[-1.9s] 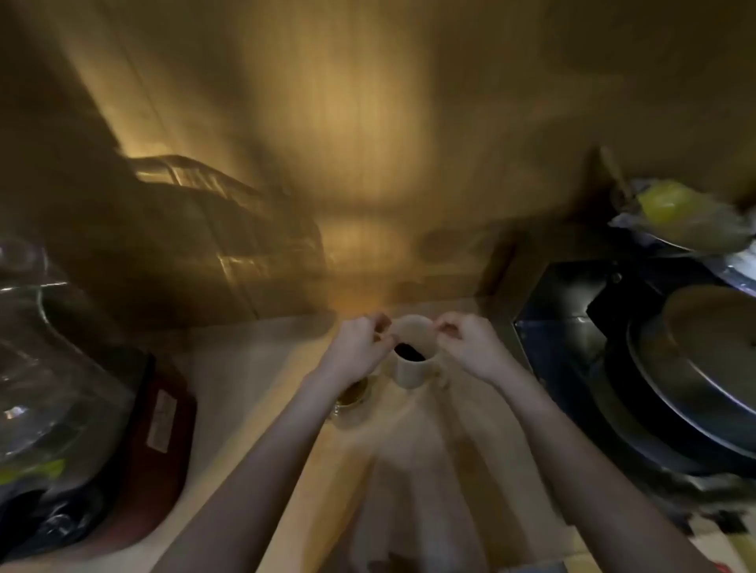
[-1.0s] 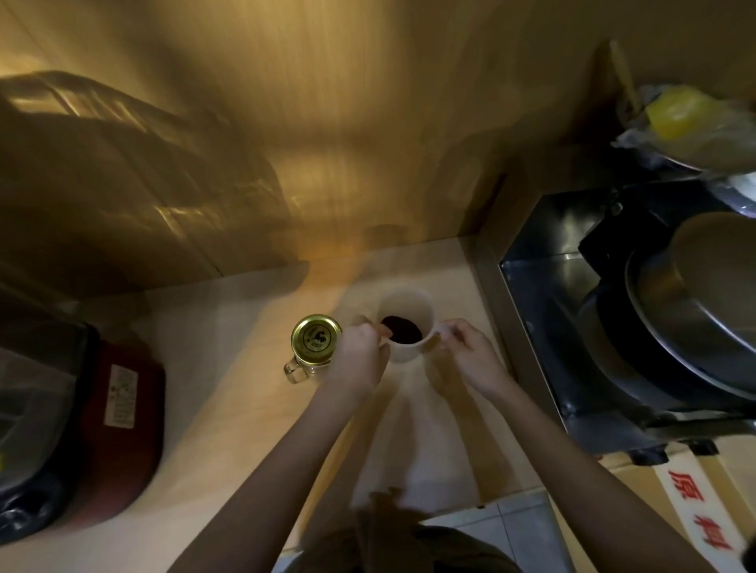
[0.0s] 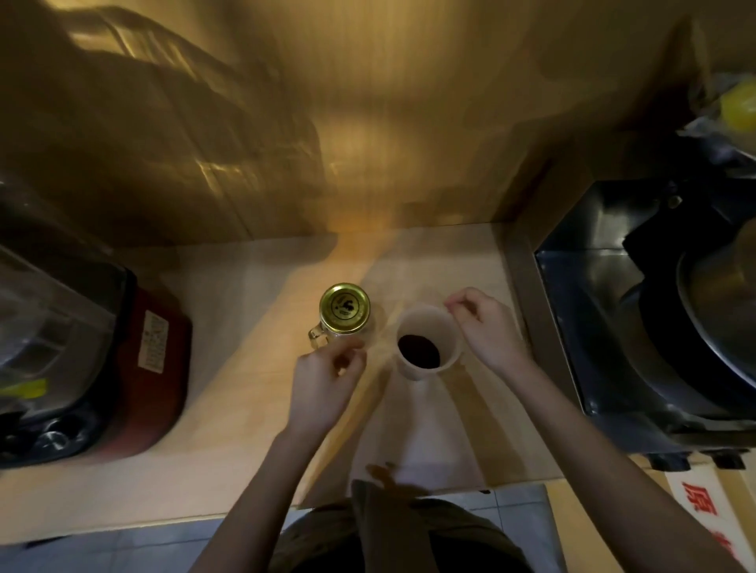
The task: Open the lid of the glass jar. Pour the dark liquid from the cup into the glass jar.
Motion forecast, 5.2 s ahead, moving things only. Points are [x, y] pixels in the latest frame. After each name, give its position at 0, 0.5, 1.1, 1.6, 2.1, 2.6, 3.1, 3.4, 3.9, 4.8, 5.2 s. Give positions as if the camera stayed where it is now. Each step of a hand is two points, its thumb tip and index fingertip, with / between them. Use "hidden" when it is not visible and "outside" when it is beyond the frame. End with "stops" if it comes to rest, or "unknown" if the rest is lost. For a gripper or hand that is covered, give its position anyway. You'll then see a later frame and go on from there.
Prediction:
translucent plastic measuring cup: [425, 343] [425, 343] [425, 343] [425, 343] [425, 343] [425, 343] [428, 348] [418, 343] [412, 276] [406, 260] [410, 249]
gold metal jar lid: [344, 307] [337, 307] [359, 267] [403, 283] [403, 299] [405, 307] stops
left hand: [360, 352]/[366, 343] [358, 355]/[319, 305] [354, 343]/[323, 302] [347, 351]/[324, 302] [348, 349]/[326, 300] [339, 346]/[324, 319] [324, 339]/[329, 346] [331, 336]/[333, 352] [330, 312]/[316, 340] [332, 300]/[323, 328] [336, 299]/[328, 331]
right hand: [454, 303]/[444, 304] [325, 334]/[336, 269] [353, 300]/[359, 247] [402, 311]/[403, 267] [404, 326]/[404, 277] [455, 325]/[442, 326] [464, 360]/[456, 383] [450, 322]/[454, 352] [419, 222]/[438, 258] [365, 207]/[406, 236] [367, 197]/[404, 229]

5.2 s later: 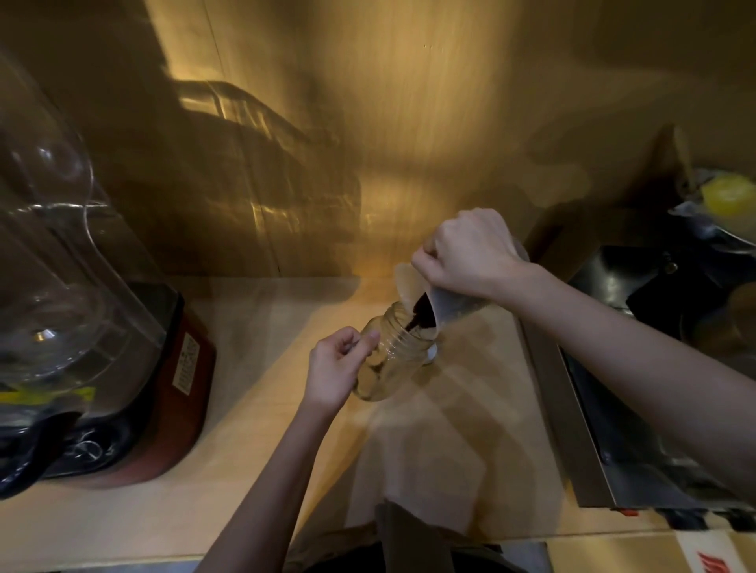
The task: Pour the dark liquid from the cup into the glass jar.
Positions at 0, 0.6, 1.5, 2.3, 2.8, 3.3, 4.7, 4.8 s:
translucent plastic measuring cup: [455, 287] [459, 285] [461, 290] [461, 283] [458, 277] [454, 279] [452, 271] [457, 267]
right hand: [417, 242]/[451, 270] [413, 245]/[449, 266] [408, 252]/[445, 269] [402, 255]/[439, 267] [400, 248]/[439, 259] [397, 249]/[435, 261] [400, 245]/[435, 254] [399, 250]/[431, 252]

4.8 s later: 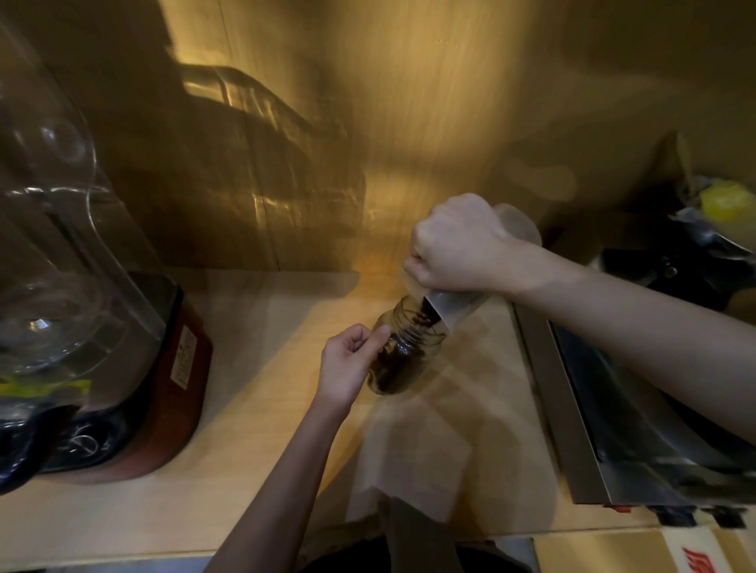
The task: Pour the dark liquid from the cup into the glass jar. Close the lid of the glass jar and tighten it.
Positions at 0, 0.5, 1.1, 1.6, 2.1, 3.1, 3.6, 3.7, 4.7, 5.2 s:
translucent plastic measuring cup: [469, 266] [465, 264] [468, 264] [465, 260] [467, 227] [471, 204] [466, 210] [467, 215] [410, 283] [391, 288]
glass jar with handle: [403, 346] [402, 347] [405, 347] [406, 346] [413, 326] [413, 316] [414, 321] [412, 322] [387, 380] [388, 377]
left hand: [385, 327]/[378, 353] [387, 326]/[374, 353] [387, 328]/[378, 355] [386, 325]/[380, 352] [389, 300]/[381, 325] [389, 286]/[380, 314] [389, 291]/[381, 317] [388, 293]/[381, 319] [355, 358]/[356, 384] [356, 354]/[371, 373]
right hand: [410, 246]/[443, 250] [412, 258]/[443, 259] [411, 261]/[442, 261] [405, 262]/[439, 260] [405, 210]/[453, 228] [409, 215]/[448, 225] [411, 243]/[456, 241] [407, 230]/[455, 240] [443, 266]/[448, 296] [420, 283]/[423, 305]

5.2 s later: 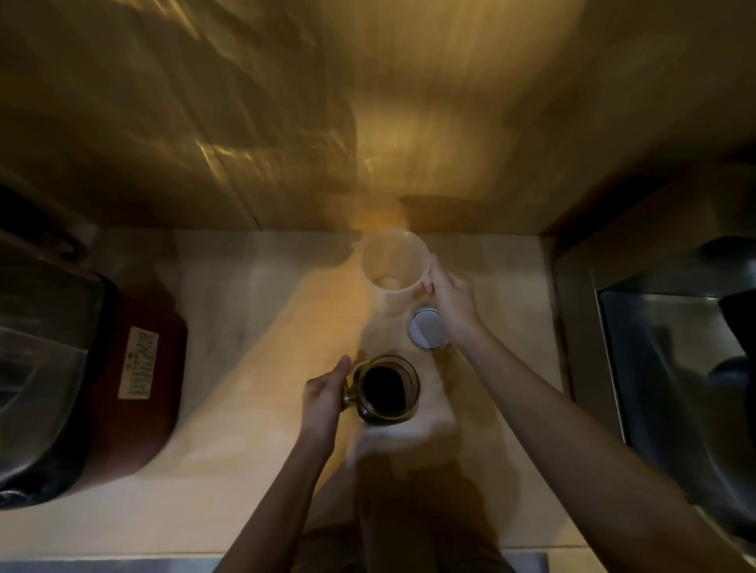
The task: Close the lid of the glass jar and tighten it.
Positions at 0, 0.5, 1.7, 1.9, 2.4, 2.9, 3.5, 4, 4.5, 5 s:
glass jar with handle: [384, 391] [382, 392] [370, 408] [367, 410] [364, 417] [373, 411] [374, 412] [373, 407] [371, 413] [368, 386]
gold metal jar lid: [430, 328] [431, 329] [398, 398] [383, 396] [380, 393] [386, 394] [384, 393] [384, 393] [385, 391] [379, 371]
left hand: [347, 357]/[362, 390] [344, 356]/[355, 390] [395, 445]/[364, 365] [389, 437]/[366, 367] [390, 445]/[368, 372] [389, 440]/[362, 366] [391, 442]/[361, 364] [388, 430]/[359, 362] [386, 443]/[362, 365] [382, 408]/[362, 346]
right hand: [432, 260]/[434, 295] [421, 343]/[443, 316] [386, 450]/[377, 343] [376, 447]/[363, 355] [372, 438]/[359, 361] [371, 438]/[415, 387] [393, 434]/[391, 360] [376, 434]/[366, 353] [373, 436]/[382, 359] [368, 420]/[383, 344]

